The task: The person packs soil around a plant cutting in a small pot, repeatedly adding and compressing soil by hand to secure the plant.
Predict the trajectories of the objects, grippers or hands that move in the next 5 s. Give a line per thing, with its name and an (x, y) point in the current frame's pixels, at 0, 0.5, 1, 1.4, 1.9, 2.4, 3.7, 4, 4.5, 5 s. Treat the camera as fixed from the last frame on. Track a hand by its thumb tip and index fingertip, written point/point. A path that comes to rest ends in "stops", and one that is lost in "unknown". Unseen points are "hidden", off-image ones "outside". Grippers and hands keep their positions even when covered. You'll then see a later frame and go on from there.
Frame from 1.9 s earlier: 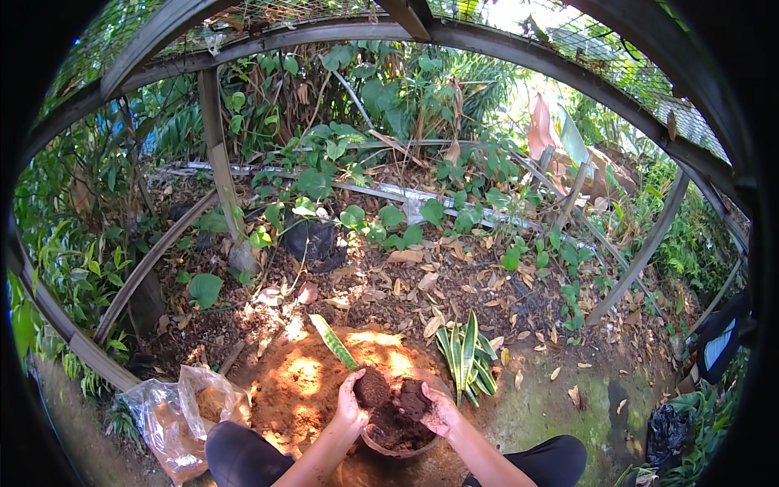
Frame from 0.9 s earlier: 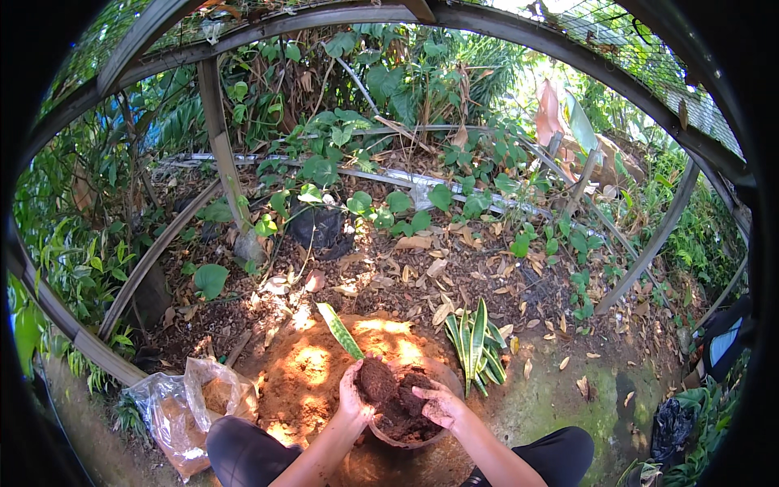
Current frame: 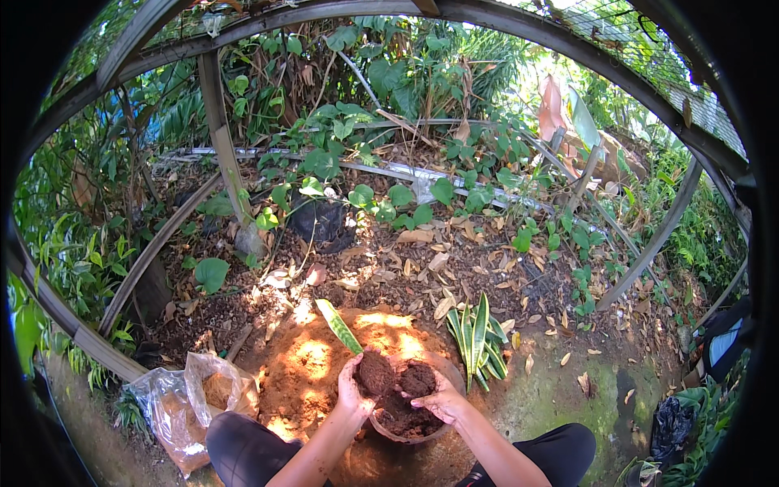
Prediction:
soil ball with snake plant cutting: (372, 373) (373, 373) (372, 372) (371, 372) (371, 373) (372, 375) (378, 389) (379, 390) (381, 386) (387, 382)
left hand: (359, 357)/(369, 349) (359, 357)/(369, 349) (350, 351)/(368, 348) (351, 354)/(364, 349) (357, 363)/(373, 355) (357, 366)/(374, 357) (377, 367)/(387, 362) (380, 371)/(392, 363) (375, 371)/(389, 363) (382, 370)/(394, 362)
right hand: (413, 403)/(411, 367) (414, 393)/(416, 365) (414, 386)/(414, 367) (427, 367)/(416, 362) (421, 372)/(416, 363) (425, 360)/(416, 354) (379, 384)/(380, 374) (384, 383)/(384, 376) (392, 376)/(387, 369) (399, 376)/(393, 367)

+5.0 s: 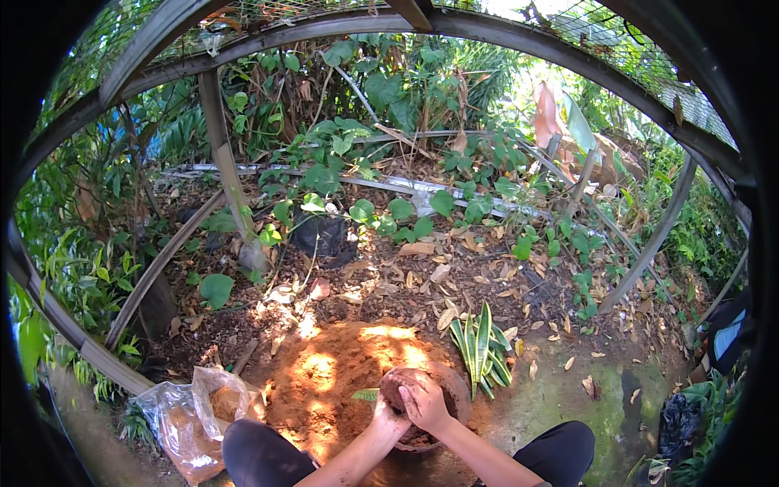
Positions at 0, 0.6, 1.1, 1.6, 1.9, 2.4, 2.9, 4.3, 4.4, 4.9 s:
left hand: (387, 380)/(399, 372) (388, 379)/(403, 371) (373, 373)/(392, 368) (389, 372)/(410, 368) (375, 375)/(396, 368) (384, 373)/(397, 369) (387, 373)/(401, 367) (382, 371)/(399, 365) (380, 369)/(400, 363) (370, 363)/(390, 360)
right hand: (404, 386)/(398, 377) (410, 375)/(404, 372) (407, 377)/(404, 364) (411, 376)/(410, 372) (398, 380)/(400, 370) (397, 393)/(394, 377) (402, 385)/(398, 373) (422, 379)/(409, 364) (420, 381)/(409, 365) (422, 374)/(413, 365)

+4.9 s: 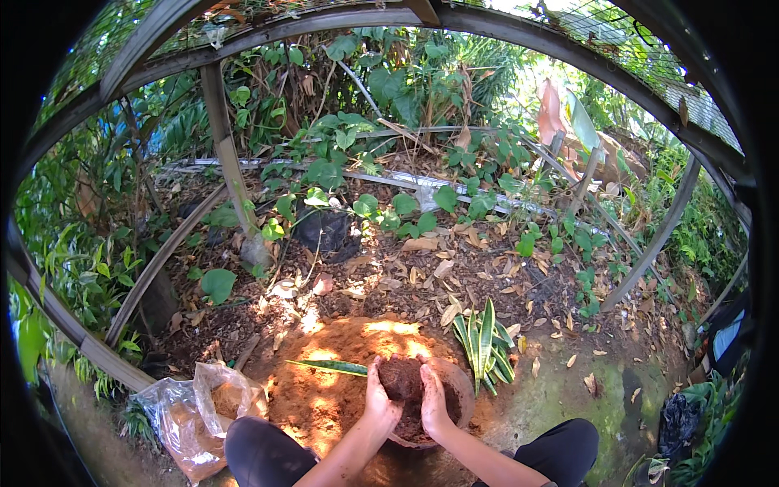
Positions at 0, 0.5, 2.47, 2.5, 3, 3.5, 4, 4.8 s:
right hand: (427, 370)/(418, 361) (410, 389)/(412, 359) (421, 381)/(409, 359) (421, 382)/(412, 359) (414, 378)/(423, 352) (406, 392)/(416, 359) (433, 368)/(422, 354) (410, 391)/(415, 358)

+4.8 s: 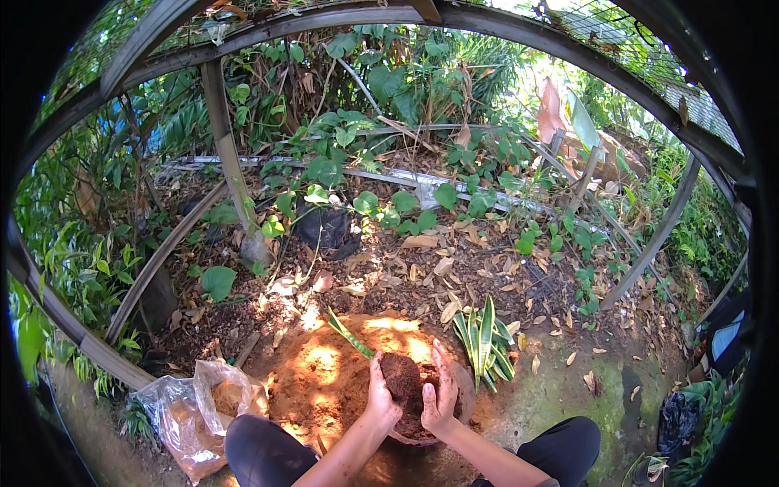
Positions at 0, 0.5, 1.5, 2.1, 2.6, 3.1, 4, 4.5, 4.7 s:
soil ball with snake plant cutting: (398, 375) (427, 364) (408, 362) (386, 365) (395, 371) (389, 366) (373, 364) (381, 350) (381, 361)
left hand: (377, 354)/(400, 354) (403, 351)/(422, 346) (390, 341)/(416, 334) (372, 347)/(397, 342) (373, 350)/(393, 350) (371, 347)/(393, 345) (351, 342)/(370, 328) (360, 341)/(386, 332) (363, 341)/(387, 337)
right hand: (411, 387)/(417, 355) (445, 366)/(448, 347) (407, 376)/(417, 340) (389, 360)/(390, 342) (410, 375)/(418, 343) (394, 376)/(396, 348) (363, 389)/(363, 344) (390, 344)/(388, 330) (400, 346)/(392, 339)

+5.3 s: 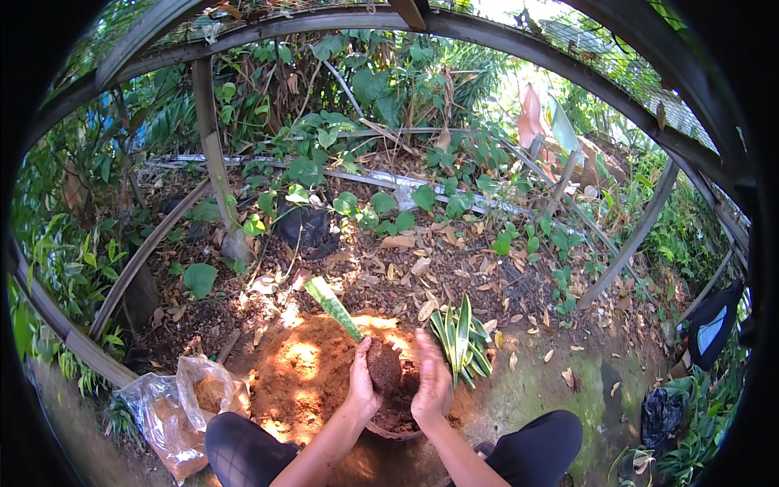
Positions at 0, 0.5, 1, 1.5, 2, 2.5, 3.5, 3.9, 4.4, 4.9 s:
soil ball with snake plant cutting: (382, 363) (385, 385) (385, 386) (397, 386) (385, 385) (389, 385) (388, 385) (409, 384) (391, 388) (405, 380)
left hand: (369, 340)/(387, 344) (367, 363)/(386, 359) (374, 366)/(384, 366) (387, 370)/(393, 364) (369, 364)/(385, 360) (377, 367)/(387, 364) (372, 365)/(389, 363) (380, 367)/(391, 359) (375, 364)/(389, 360) (383, 367)/(390, 358)
right hand: (414, 365)/(406, 343) (422, 382)/(415, 360) (398, 403)/(398, 371) (414, 391)/(407, 368) (395, 411)/(407, 375) (407, 399)/(413, 369) (395, 405)/(401, 376) (445, 383)/(421, 363) (396, 402)/(407, 369) (432, 373)/(413, 357)

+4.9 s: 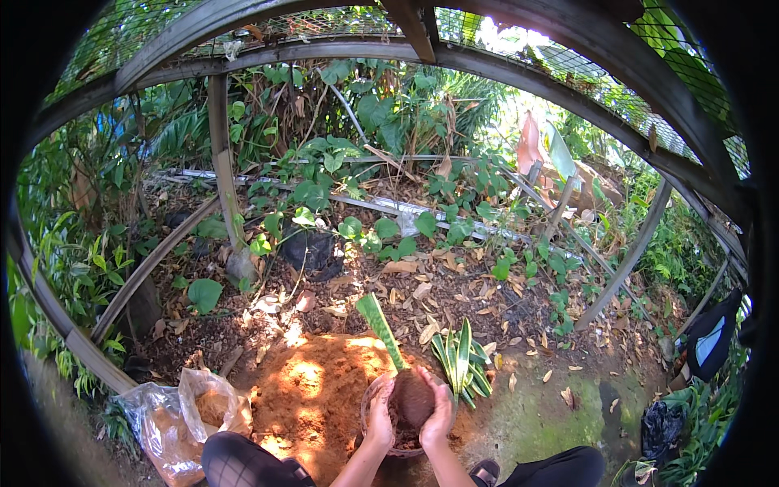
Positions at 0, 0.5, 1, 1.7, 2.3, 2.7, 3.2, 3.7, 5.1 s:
soil ball with snake plant cutting: (411, 396) (397, 397) (407, 396) (400, 400) (400, 397) (406, 397) (399, 400) (403, 404) (389, 403)
right hand: (438, 388)/(419, 374) (407, 412)/(408, 384) (449, 387)/(416, 374) (425, 402)/(423, 380) (439, 401)/(434, 381) (424, 404)/(431, 375) (413, 407)/(421, 378) (419, 407)/(403, 387) (387, 413)/(386, 400)

